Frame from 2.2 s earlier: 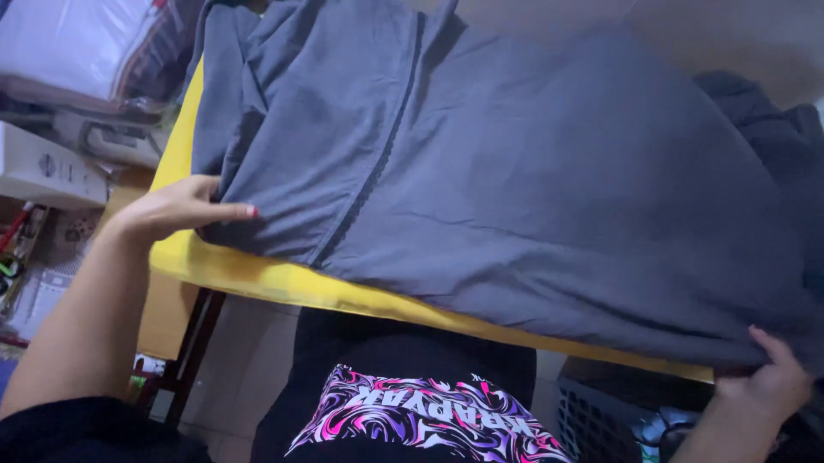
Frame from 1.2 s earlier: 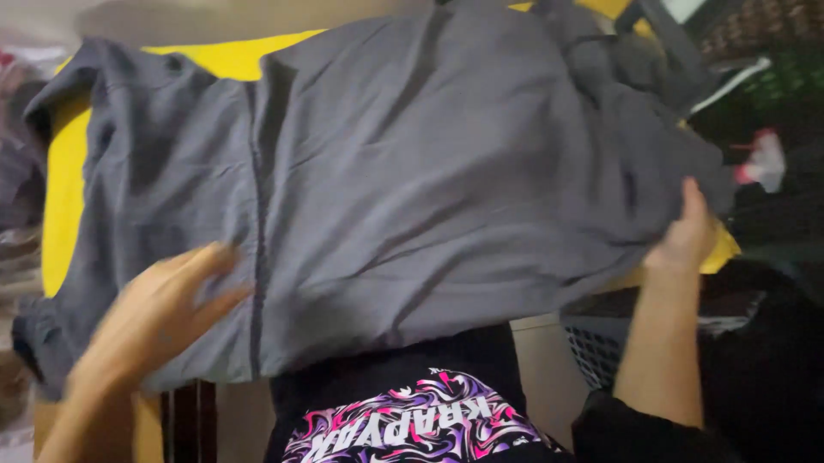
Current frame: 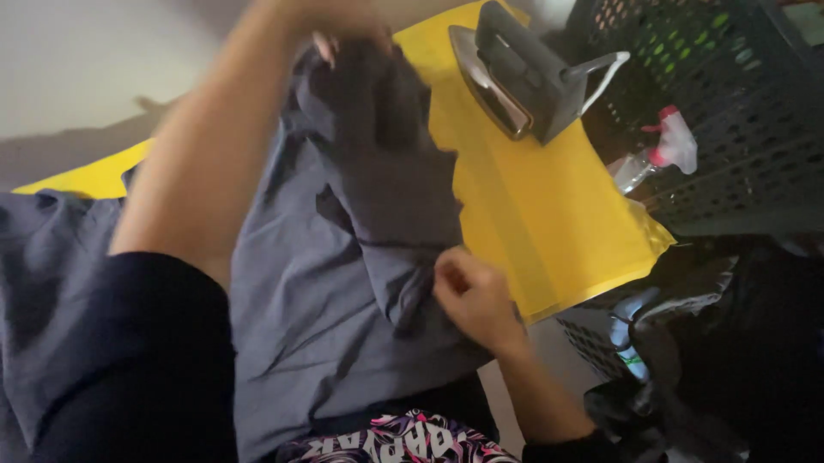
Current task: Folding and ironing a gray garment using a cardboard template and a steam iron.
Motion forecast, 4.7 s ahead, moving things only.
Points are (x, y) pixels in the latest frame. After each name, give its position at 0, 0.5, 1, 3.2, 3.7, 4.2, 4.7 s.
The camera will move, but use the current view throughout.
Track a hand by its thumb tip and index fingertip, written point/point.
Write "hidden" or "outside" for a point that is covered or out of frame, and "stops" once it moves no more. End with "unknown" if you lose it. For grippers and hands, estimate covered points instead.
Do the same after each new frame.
gray long-sleeved garment: (303, 277) (293, 287) (250, 298) outside (70, 440) (169, 409) outside
right hand: (429, 275)/(440, 253) (490, 245)/(489, 232) (657, 305)/(662, 282) unknown

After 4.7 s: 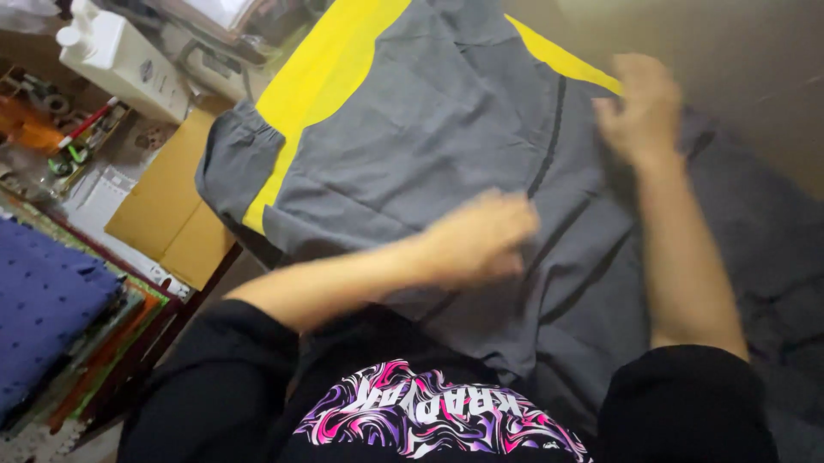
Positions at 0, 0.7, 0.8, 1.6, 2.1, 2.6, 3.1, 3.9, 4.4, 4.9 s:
gray long-sleeved garment: (592, 257) (587, 224) (587, 219) (514, 217) (434, 278) stops
brown cardboard template: (170, 206) (170, 206) (170, 206) (170, 206) (170, 206) (170, 206) (173, 225) outside (170, 155) (474, 186)
left hand: (509, 269)/(526, 232) (396, 24)/(382, 13) (391, 20)/(378, 10) (365, 137)/(353, 89) (297, 230)/(250, 200) (200, 310)/(197, 324) (178, 288)/(190, 284) (17, 350)/(29, 348) outside/(80, 303) (351, 204)/(350, 185)
right hand: (611, 110)/(630, 75) (582, 61)/(594, 59) (595, 59)/(605, 59) (476, 137)/(482, 82) (401, 120)/(401, 73) (288, 270)/(266, 217) (292, 277)/(271, 224) (312, 317)/(273, 270) (436, 150)/(427, 112) (582, 206)/(587, 177)

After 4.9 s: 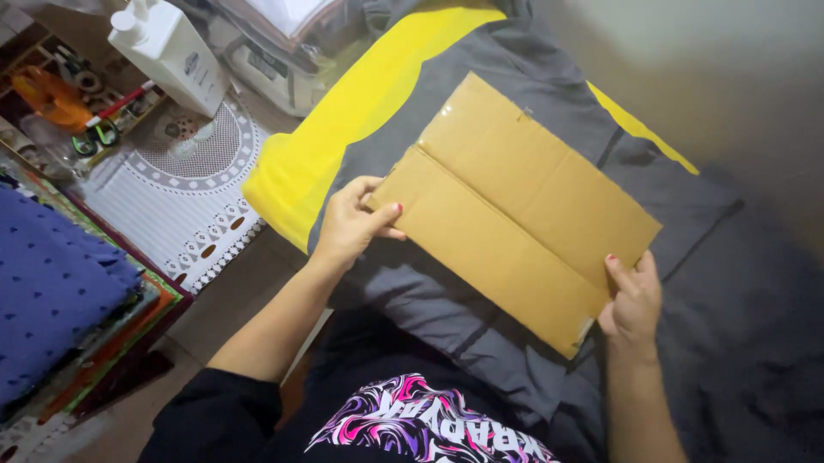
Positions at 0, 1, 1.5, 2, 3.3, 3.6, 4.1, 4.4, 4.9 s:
gray long-sleeved garment: (676, 277) (676, 277) (676, 277) (676, 277) (588, 347) (575, 341) (627, 358) (623, 358) (642, 357)
brown cardboard template: (518, 212) (483, 192) (481, 191) (498, 193) (468, 173) (472, 177) (513, 204) stops
left hand: (394, 200)/(395, 182) (364, 193)/(341, 164) (364, 189)/(342, 167) (379, 185)/(365, 166) (364, 172)/(335, 146) (367, 173)/(339, 147) (532, 221)/(543, 166) (558, 248)/(580, 180) (549, 246)/(577, 178)
right hand: (611, 256)/(620, 230) (574, 233)/(617, 210) (571, 234)/(614, 211) (580, 245)/(626, 227) outside outside (788, 367)/outside (806, 355)/(807, 353) (810, 332)/outside

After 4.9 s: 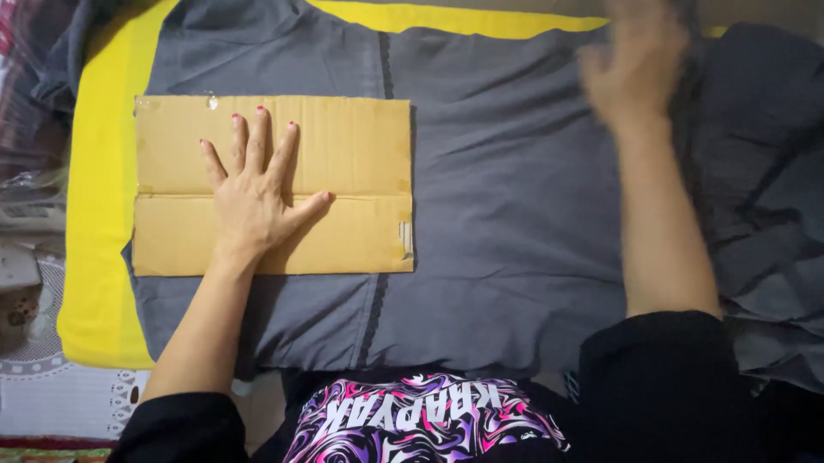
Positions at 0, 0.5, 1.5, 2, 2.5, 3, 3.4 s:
gray long-sleeved garment: (515, 199) (490, 248) (458, 223) (476, 216) (457, 179) (441, 172) (420, 213)
left hand: (330, 198)/(291, 126) (320, 197)/(279, 132) (274, 377)/(257, 340) (165, 391)/(166, 363) (41, 200)/(66, 170) (137, 205)/(136, 185) (224, 349)/(188, 350)
right hand: (599, 67)/(620, 34) (418, 207)/(406, 147) (589, 316)/(578, 295) (678, 284)/(656, 283) (666, 177)/(639, 175) (595, 183)/(567, 168) (378, 324)/(362, 311)

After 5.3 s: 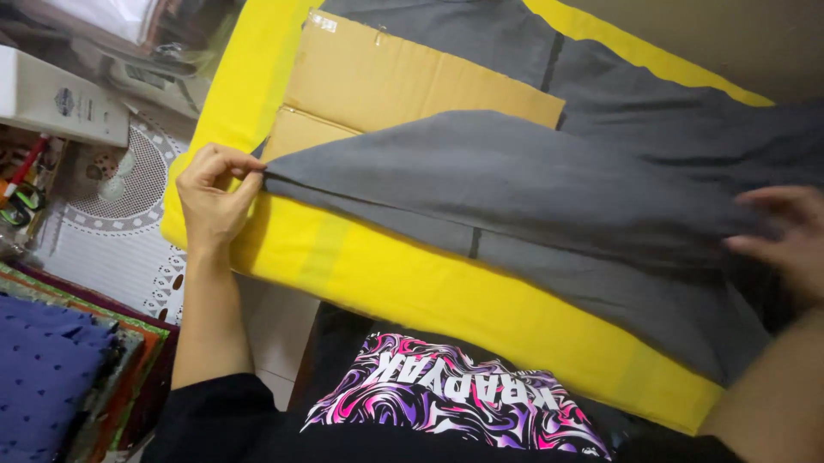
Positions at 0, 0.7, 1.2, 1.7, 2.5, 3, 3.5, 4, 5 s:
gray long-sleeved garment: (573, 186) (576, 198) (585, 184) (585, 184) (606, 157) (617, 165) (595, 208) (558, 222) (564, 187)
left hand: (255, 173)/(255, 162) (261, 172)/(266, 161) (480, 107)/(480, 60) (529, 140)/(540, 67) outside outside outside (260, 150)/(268, 154) (222, 33)/(209, 41)
right hand: (753, 250)/(777, 215) (707, 277)/(711, 265) (595, 106)/(593, 63) (556, 57)/(541, 18) (676, 39)/(689, 8) (745, 69)/(760, 42) (763, 194)/(768, 191) (686, 246)/(679, 237) (441, 218)/(427, 157)

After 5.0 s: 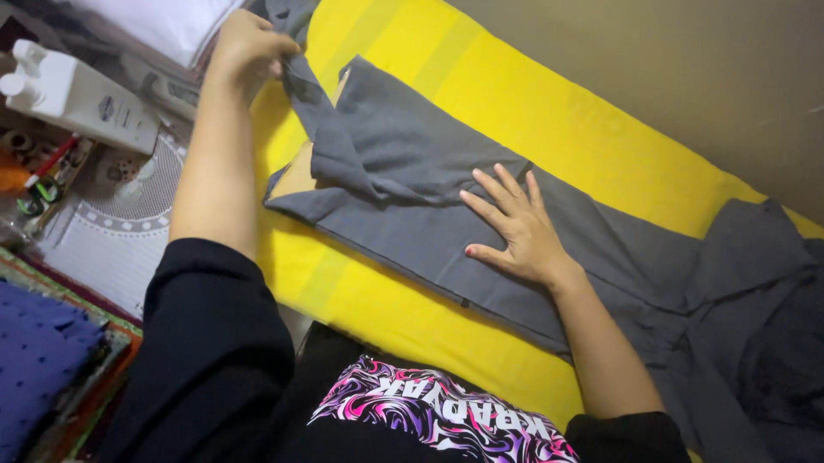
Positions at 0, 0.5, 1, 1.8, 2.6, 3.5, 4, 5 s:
gray long-sleeved garment: (573, 251) (555, 238) (543, 248) (527, 232) (562, 265) (559, 276) (569, 289) (532, 270)
brown cardboard template: (299, 174) (299, 174) (299, 174) (299, 174) (299, 174) (299, 174) (299, 174) (333, 147)
left hand: (295, 50)/(280, 53) (67, 229)/(65, 179) (306, 439)/(335, 360) outside/(220, 425) (451, 231)/(454, 227) (344, 105)/(358, 82) (352, 103)/(365, 102) (288, 212)/(276, 192)
right hand: (464, 255)/(462, 198) (461, 240)/(458, 188) (402, 375)/(388, 300) (308, 418)/(277, 379) (378, 428)/(346, 394) (667, 330)/(690, 327) (679, 312)/(701, 323) (473, 173)/(489, 141)

